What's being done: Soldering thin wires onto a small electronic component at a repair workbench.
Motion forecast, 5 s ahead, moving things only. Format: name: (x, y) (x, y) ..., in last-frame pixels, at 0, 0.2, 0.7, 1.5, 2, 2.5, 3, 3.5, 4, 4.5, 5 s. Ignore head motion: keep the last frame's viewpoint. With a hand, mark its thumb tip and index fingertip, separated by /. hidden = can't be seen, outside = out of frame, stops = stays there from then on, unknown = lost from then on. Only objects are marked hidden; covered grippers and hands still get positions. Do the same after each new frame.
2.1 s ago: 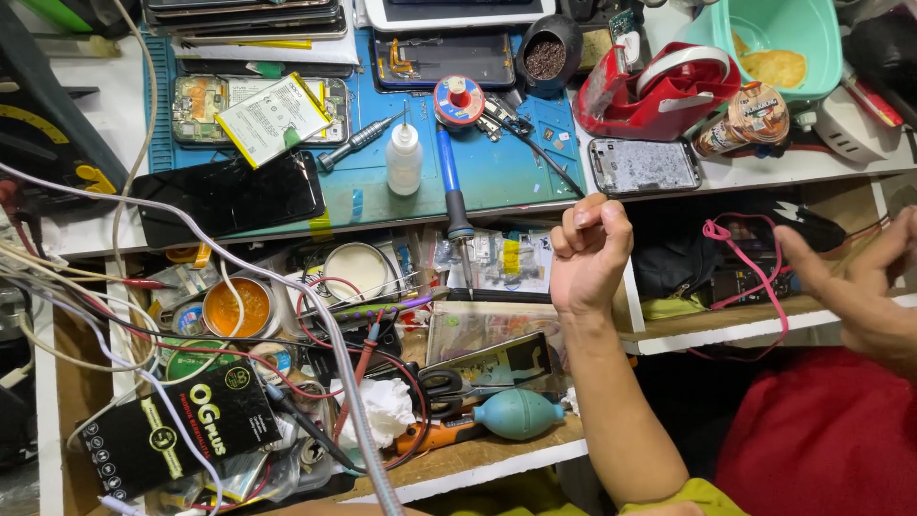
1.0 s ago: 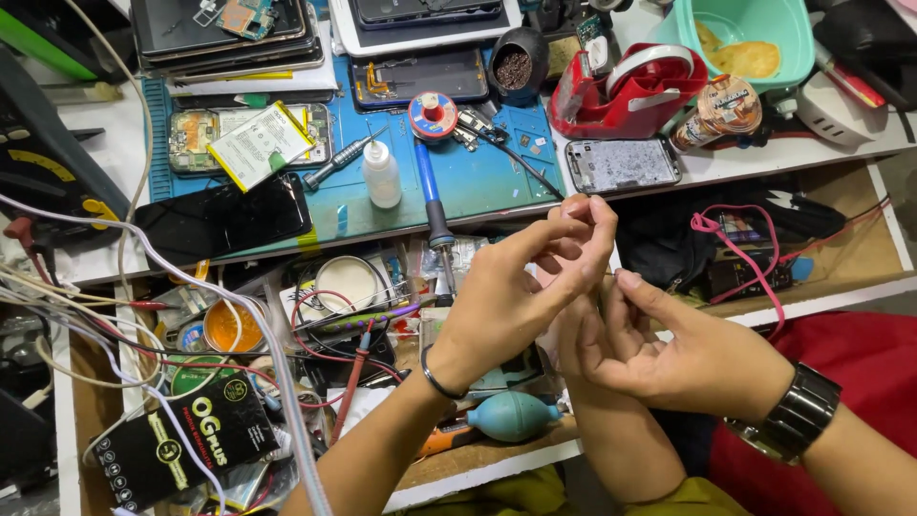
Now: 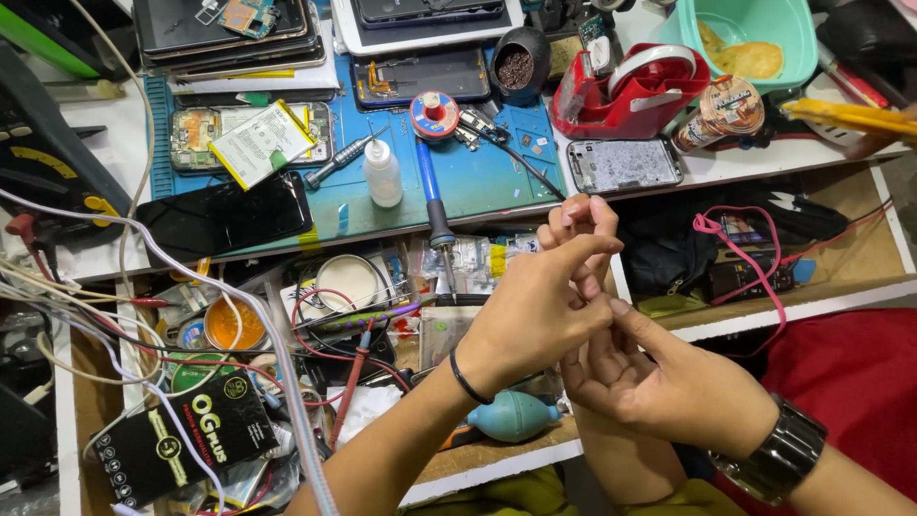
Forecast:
small electronic component with thin wires: hidden hidden (476, 258) (490, 233) (532, 209) (585, 185) (503, 217) (497, 222) (484, 238) (473, 246) (469, 256)
left hand: (604, 306)/(621, 255) (606, 312)/(624, 258) (465, 253)/(473, 180) (422, 228)/(402, 155) (442, 195)/(420, 141) (530, 186)/(542, 165) (394, 315)/(395, 276) (439, 319)/(447, 282) (378, 292)/(379, 269) (445, 264)/(449, 235) (453, 255)/(452, 244)
right hand: (620, 320)/(587, 311) (630, 332)/(589, 322) (511, 255)/(478, 277) (500, 222)/(488, 237) (540, 206)/(528, 220) (609, 186)/(587, 185) (515, 211)/(510, 208) (507, 216)/(503, 220) (496, 224)/(491, 233) (480, 236)/(474, 250) (474, 250)/(475, 262)

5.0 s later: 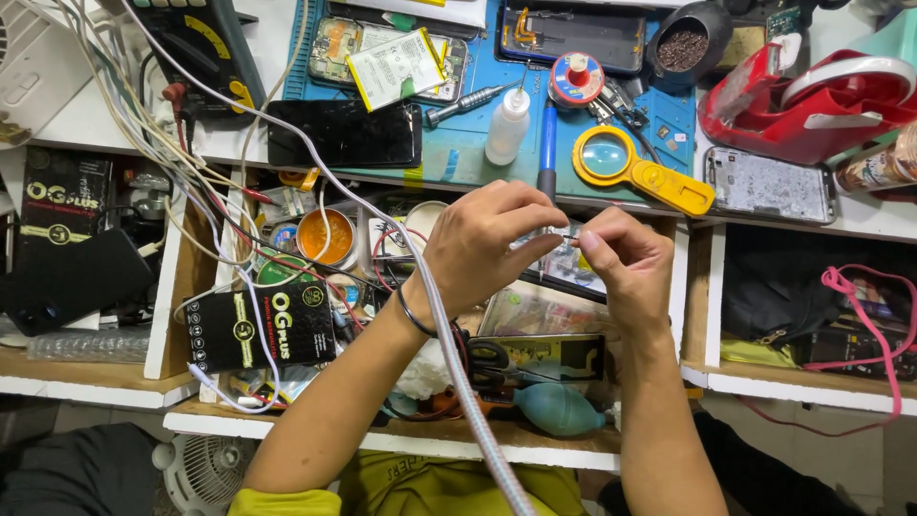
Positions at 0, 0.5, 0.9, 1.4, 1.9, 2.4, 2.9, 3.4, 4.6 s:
curved metal tweezers: hidden hidden hidden hidden hidden (459, 208) (526, 233) (509, 206) (513, 217)
left hand: (562, 233)/(567, 221) (563, 232)/(565, 230) (561, 231)/(563, 230) (521, 228)/(534, 212) (451, 262)/(446, 252) (449, 234)/(443, 224) (514, 238)/(521, 215) (507, 222)/(517, 198) (497, 223)/(505, 209)
right hand: (582, 234)/(577, 247) (583, 234)/(575, 248) (584, 234)/(574, 245) (590, 231)/(581, 245) (596, 223)/(583, 235) (597, 218)/(584, 232) (582, 226)/(577, 241) (579, 227)/(576, 245) (567, 243)/(568, 258)

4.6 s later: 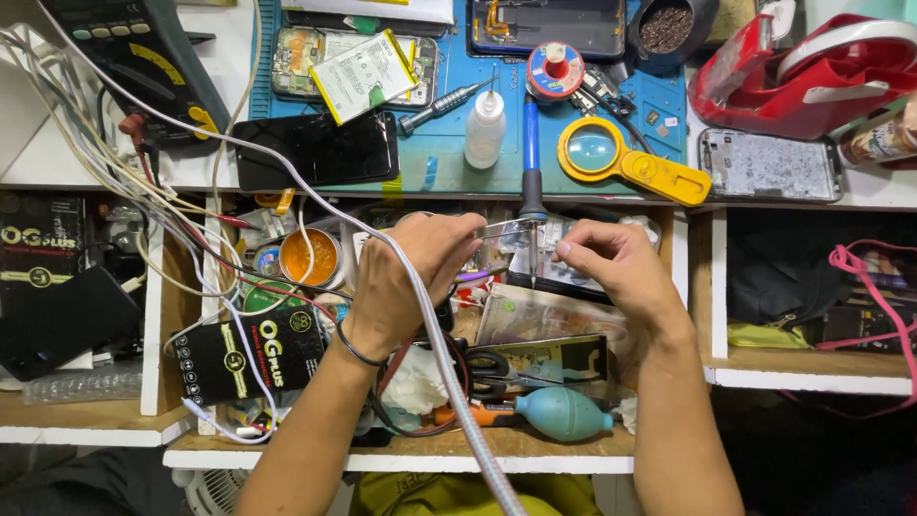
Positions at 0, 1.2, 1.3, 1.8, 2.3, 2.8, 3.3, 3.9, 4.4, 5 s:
small electronic component with thin wires: (555, 252) (585, 246) (597, 252) (621, 232) (577, 226) stops
curved metal tweezers: (496, 231) (470, 237) (469, 245) (440, 239) (279, 275) (284, 280) (281, 265) (232, 296) (263, 240) (262, 232)
left hand: (479, 239)/(487, 223) (462, 249)/(457, 227) (463, 252)/(459, 234) (430, 263)/(429, 225) (284, 291)/(289, 270) (284, 294)/(282, 270) (279, 276)/(282, 258) (281, 290)/(271, 266) (304, 247)/(301, 247) (303, 242)/(286, 277)
right hand: (558, 248)/(561, 264) (595, 250)/(587, 245) (602, 255)/(600, 246) (629, 234)/(629, 252) (589, 225)/(588, 245) (583, 226)/(584, 243) stops

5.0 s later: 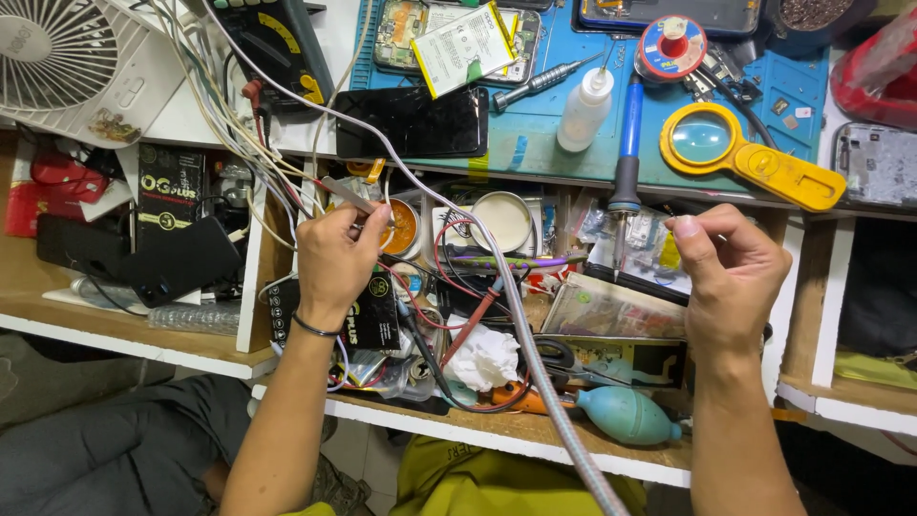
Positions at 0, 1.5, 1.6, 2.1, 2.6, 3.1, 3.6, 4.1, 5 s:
small electronic component with thin wires: (668, 221) (670, 220) (669, 220) (672, 220) (670, 219) (673, 228) (663, 238) stops
curved metal tweezers: (352, 198) (359, 180) (370, 184) (369, 219) (332, 203) (548, 271) (565, 293) stops
left hand: (388, 211)/(369, 242) (385, 193)/(370, 215) (392, 193)/(383, 202) (391, 216)/(385, 210) (382, 211)/(379, 222) (619, 254)/(608, 256) (623, 272)/(612, 270) (625, 274)/(614, 272) (630, 279)/(617, 274)
right hand: (680, 218)/(677, 232) (682, 218)/(678, 233) (683, 217)/(677, 233) (685, 218)/(679, 233) (682, 216)/(677, 235) (688, 224)/(677, 239) (675, 238)/(668, 251) stops

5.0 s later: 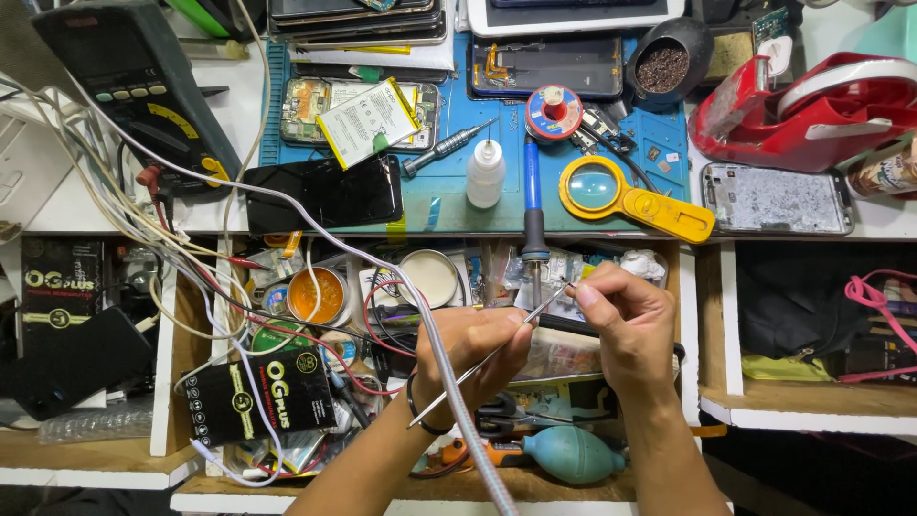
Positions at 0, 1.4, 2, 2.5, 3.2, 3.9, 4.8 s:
small electronic component with thin wires: (569, 288) (566, 288) (566, 289) (569, 287) (577, 276) (573, 290) (549, 311)
curved metal tweezers: (486, 357) (477, 357) (477, 358) (464, 355) (420, 309) (449, 307) (447, 327)
left hand: (538, 333)/(526, 330) (531, 329)/(516, 327) (530, 328)/(517, 325) (517, 325)/(506, 321) (474, 297)/(468, 284) (495, 300)/(498, 278) (500, 306)/(502, 299)
right hand: (579, 286)/(573, 296) (577, 286)/(572, 294) (577, 288)/(571, 293) (579, 283)/(573, 293) (586, 279)/(581, 273) (573, 289)/(572, 283) (544, 310)/(545, 313)

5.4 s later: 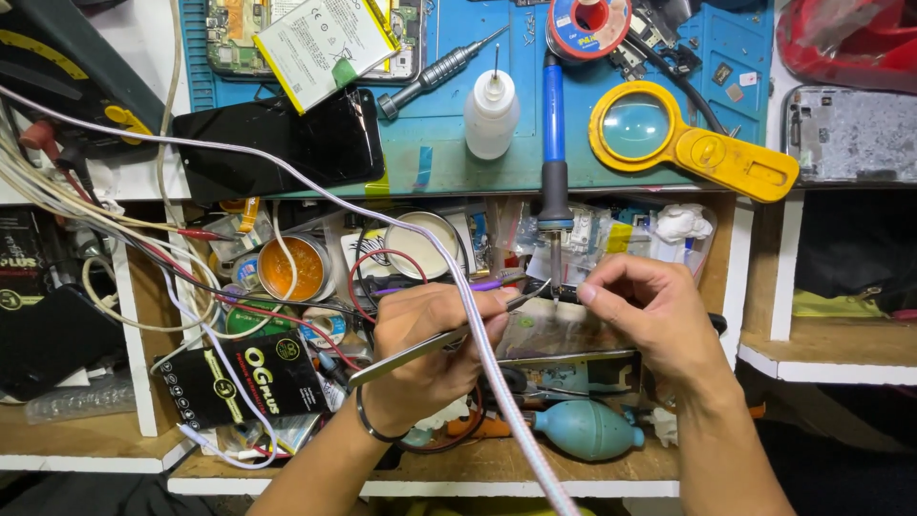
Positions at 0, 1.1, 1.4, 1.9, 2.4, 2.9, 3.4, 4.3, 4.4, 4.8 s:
curved metal tweezers: (450, 335) (484, 374) stops
left hand: (513, 310)/(513, 307) (538, 341)/(535, 341) (539, 338)/(533, 340) (536, 328)/(530, 332) stops

